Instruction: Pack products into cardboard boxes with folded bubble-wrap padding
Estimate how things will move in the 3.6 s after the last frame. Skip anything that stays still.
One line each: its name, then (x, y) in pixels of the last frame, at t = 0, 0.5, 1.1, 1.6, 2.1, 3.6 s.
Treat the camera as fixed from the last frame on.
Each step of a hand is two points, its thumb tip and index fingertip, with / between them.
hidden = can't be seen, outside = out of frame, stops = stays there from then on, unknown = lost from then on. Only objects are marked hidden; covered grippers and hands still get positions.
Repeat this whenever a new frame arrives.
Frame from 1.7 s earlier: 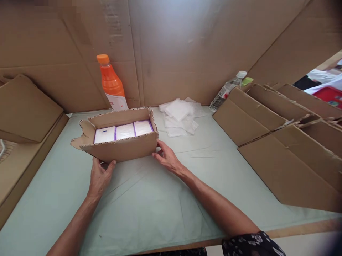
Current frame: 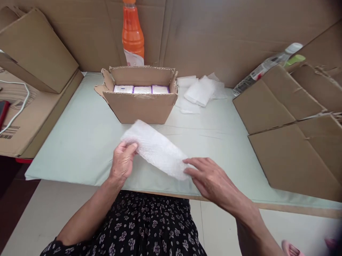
long bubble-wrap strip: (156, 149) (149, 152) (156, 154) (155, 152) (156, 79) (140, 94)
left hand: (140, 142)/(136, 140) (132, 152)/(136, 144) (128, 146)/(131, 141) (129, 153)/(124, 138) (102, 98)/(106, 83) (90, 114)/(86, 104)
right hand: (194, 171)/(184, 175) (158, 158)/(150, 152) (183, 153)/(184, 146) (178, 158)/(183, 142) (185, 95)/(181, 85) (220, 91)/(220, 87)

